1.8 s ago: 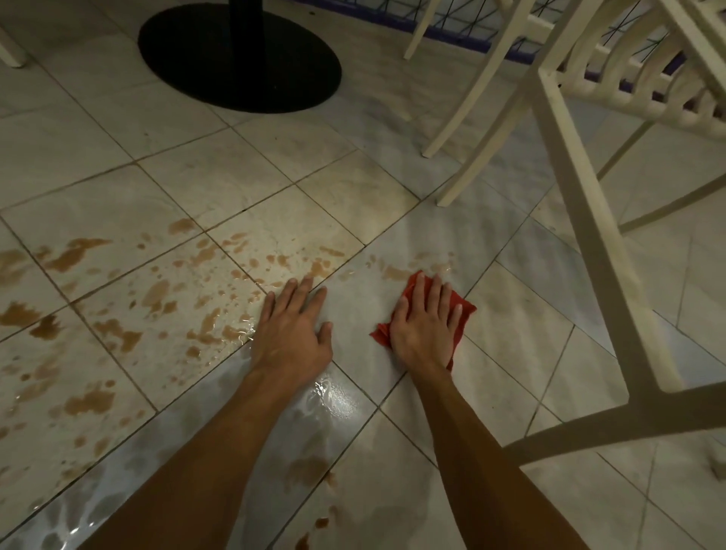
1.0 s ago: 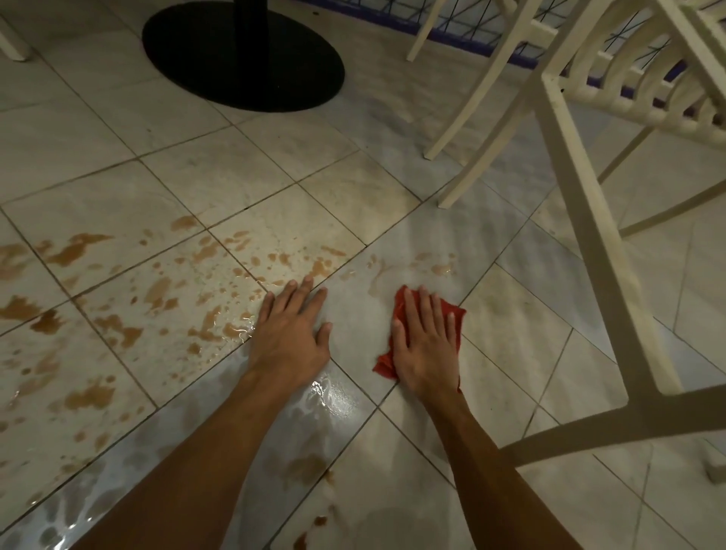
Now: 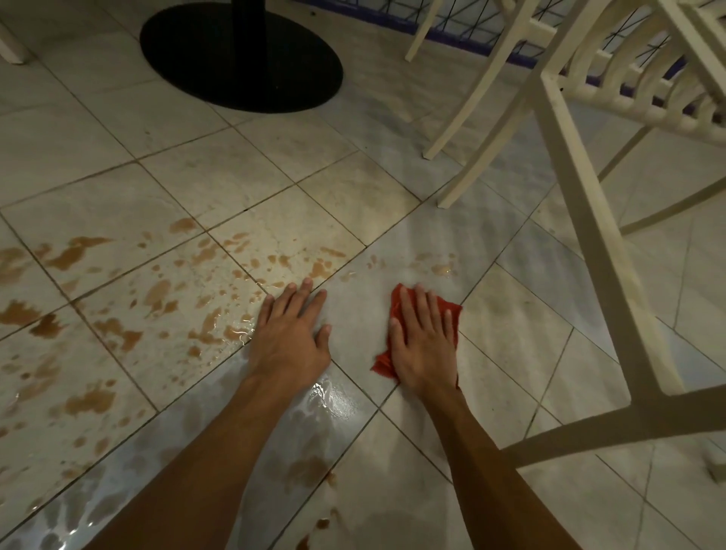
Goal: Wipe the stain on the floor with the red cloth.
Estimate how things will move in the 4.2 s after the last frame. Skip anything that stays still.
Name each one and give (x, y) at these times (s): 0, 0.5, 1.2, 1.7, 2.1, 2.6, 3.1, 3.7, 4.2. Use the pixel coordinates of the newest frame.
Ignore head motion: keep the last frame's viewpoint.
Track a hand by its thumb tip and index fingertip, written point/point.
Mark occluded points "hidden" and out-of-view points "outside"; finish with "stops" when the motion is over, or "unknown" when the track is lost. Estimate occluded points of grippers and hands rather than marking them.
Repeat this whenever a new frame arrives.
red cloth: (422, 333) (435, 324) (426, 290) (431, 282) (441, 284) (427, 312) (400, 307) (400, 320) (388, 313)
left hand: (327, 322)/(320, 283) (327, 321)/(320, 285) (328, 321)/(321, 285) (328, 321)/(321, 285) (328, 321)/(321, 288) (327, 320)/(320, 286) (326, 322)/(320, 286) (317, 327)/(311, 290) (277, 315)/(269, 277)
right hand: (395, 318)/(408, 287) (412, 304)/(430, 277) (405, 269)/(424, 246) (410, 263)/(428, 241) (422, 263)/(441, 244) (403, 295)/(418, 266) (374, 294)/(381, 261) (370, 310)/(373, 275) (357, 304)/(358, 269)

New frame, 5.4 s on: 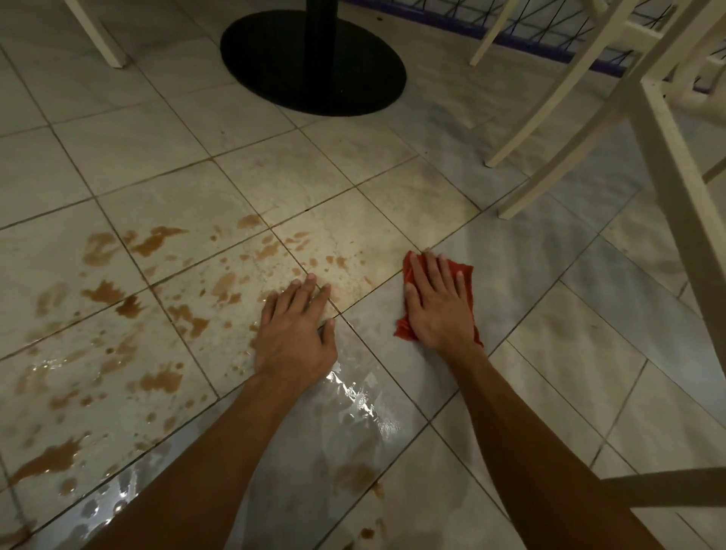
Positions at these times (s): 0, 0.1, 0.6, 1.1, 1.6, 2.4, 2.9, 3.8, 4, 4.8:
red cloth: (439, 299) (422, 290) (420, 308) (404, 331) (401, 336) (388, 283) (380, 286) (370, 290) (396, 302) (415, 357)
left hand: (330, 318)/(322, 282) (331, 318)/(323, 281) (318, 312)/(310, 276) (319, 316)/(310, 280) (319, 314)/(309, 277) (313, 306)/(301, 269) (311, 308)/(301, 271) (308, 311)/(298, 274) (304, 313)/(296, 277) (303, 326)/(296, 287)
right hand: (409, 283)/(418, 252) (392, 274)/(401, 243) (387, 295)/(394, 260) (371, 323)/(367, 285) (369, 333)/(362, 294) (357, 269)/(361, 236) (349, 278)/(346, 243) (338, 284)/(333, 249) (367, 293)/(361, 259) (388, 353)/(381, 314)

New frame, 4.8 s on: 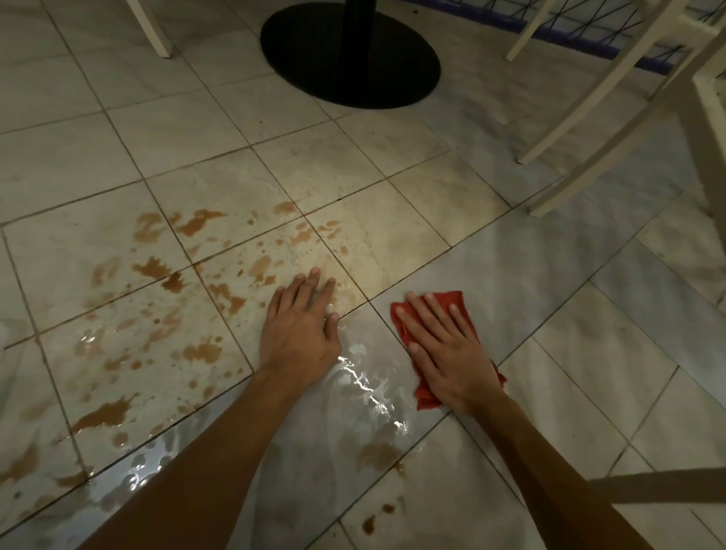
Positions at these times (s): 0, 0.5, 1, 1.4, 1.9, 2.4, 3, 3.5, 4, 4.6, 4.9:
red cloth: (440, 347) (450, 355) (444, 335) (437, 330) (423, 318) (423, 325) (430, 377) (446, 378) (440, 382) (422, 378) (431, 346)
left hand: (333, 311)/(327, 274) (331, 325)/(325, 287) (332, 325)/(328, 287) (330, 326)/(326, 289) (329, 325)/(326, 288) (326, 326)/(326, 289) (332, 338)/(325, 298) (329, 345)/(321, 305) (328, 346)/(321, 307) stops
right hand: (414, 342)/(408, 304) (421, 346)/(421, 307) (414, 321)/(419, 283) (407, 318)/(409, 281) (392, 305)/(390, 269) (391, 312)/(388, 274) (400, 377)/(392, 334) (414, 372)/(410, 329) (409, 374)/(405, 331) (387, 371)/(381, 329) (395, 323)/(400, 286)

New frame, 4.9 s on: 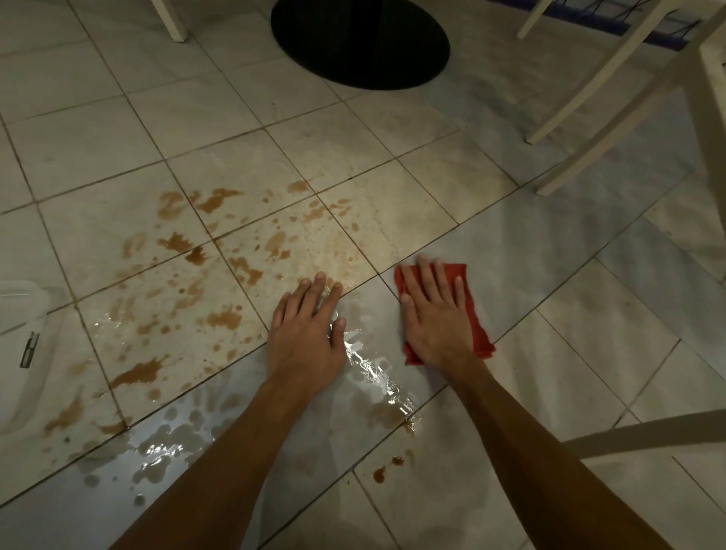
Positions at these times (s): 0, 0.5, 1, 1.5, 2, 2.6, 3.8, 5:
red cloth: (439, 314) (422, 314) (409, 327) (410, 343) (422, 347) (414, 325) (451, 368) (449, 430)
left hand: (340, 316)/(333, 281) (339, 316)/(333, 281) (335, 317)/(331, 282) (332, 323)/(327, 285) (329, 333)/(325, 293) (327, 337)/(324, 297) (327, 355)/(323, 312) (327, 357)/(324, 316)
right hand: (405, 293)/(409, 259) (387, 298)/(386, 261) (375, 322)/(368, 285) (376, 345)/(363, 308) (387, 350)/(372, 313) (377, 312)/(374, 275) (416, 364)/(405, 324) (412, 419)/(411, 373)

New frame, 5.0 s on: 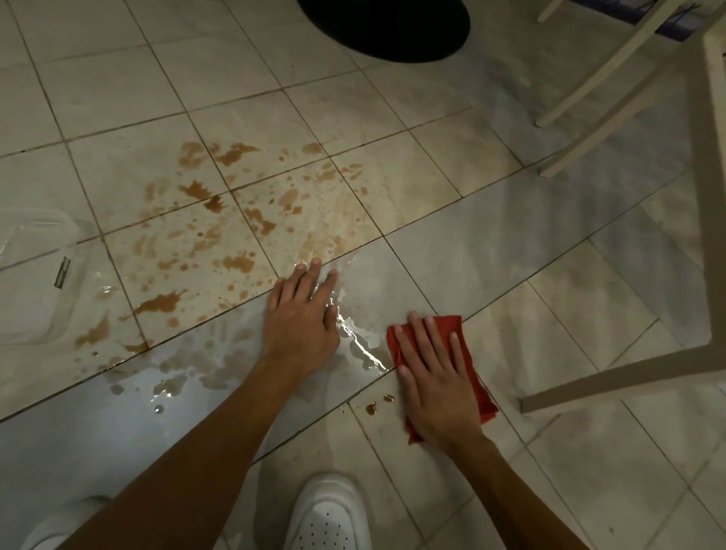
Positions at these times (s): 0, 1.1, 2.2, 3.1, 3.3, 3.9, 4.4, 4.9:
red cloth: (437, 375) (444, 343) (413, 345) (401, 322) (401, 349) (414, 337) (411, 338) (404, 374)
left hand: (331, 304)/(331, 267) (331, 303)/(330, 267) (331, 305)/(329, 270) (317, 300)/(318, 266) (317, 299)/(317, 267) (316, 302)/(318, 269) (318, 308)/(318, 273) (318, 311)/(319, 276)
right hand: (404, 365)/(406, 325) (412, 323)/(422, 287) (378, 331)/(385, 293) (367, 310)/(366, 273) (367, 354)/(355, 317) (382, 330)/(376, 293) (376, 329)/(372, 292) (367, 369)/(365, 327)

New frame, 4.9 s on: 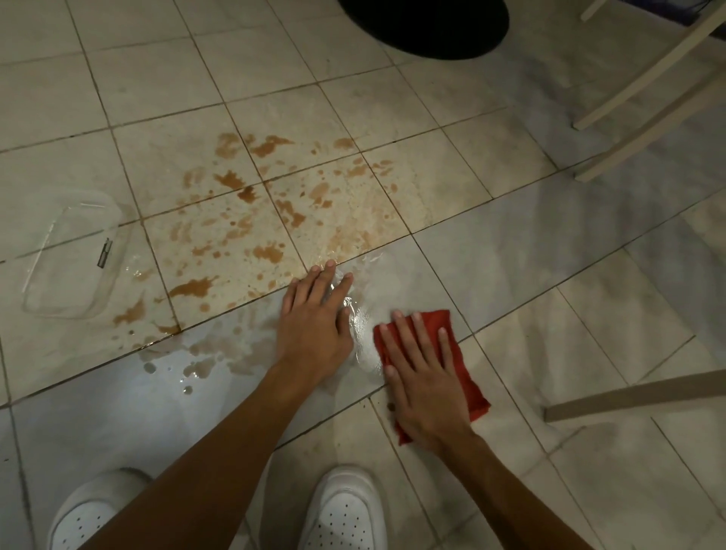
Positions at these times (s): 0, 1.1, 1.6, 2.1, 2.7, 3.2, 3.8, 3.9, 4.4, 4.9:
red cloth: (427, 373) (423, 365) (419, 357) (415, 348) (413, 363) (381, 379) (367, 418) (376, 399) (372, 388) (372, 362)
left hand: (344, 304)/(346, 270) (326, 299)/(331, 270) (325, 300)/(331, 272) (320, 302)/(323, 274) (311, 311)/(311, 278) (307, 311)/(313, 277) (292, 312)/(297, 282) (291, 312)/(297, 281) (284, 310)/(295, 282) (288, 303)/(297, 276)
right hand: (390, 365)/(389, 323) (388, 375)/(372, 337) (384, 360)/(373, 321) (381, 341)/(377, 302) (375, 351)/(376, 311) (340, 379)/(334, 336) (335, 441)/(304, 409) (343, 415)/(318, 380) (335, 395)/(319, 353) (333, 362)/(324, 320)

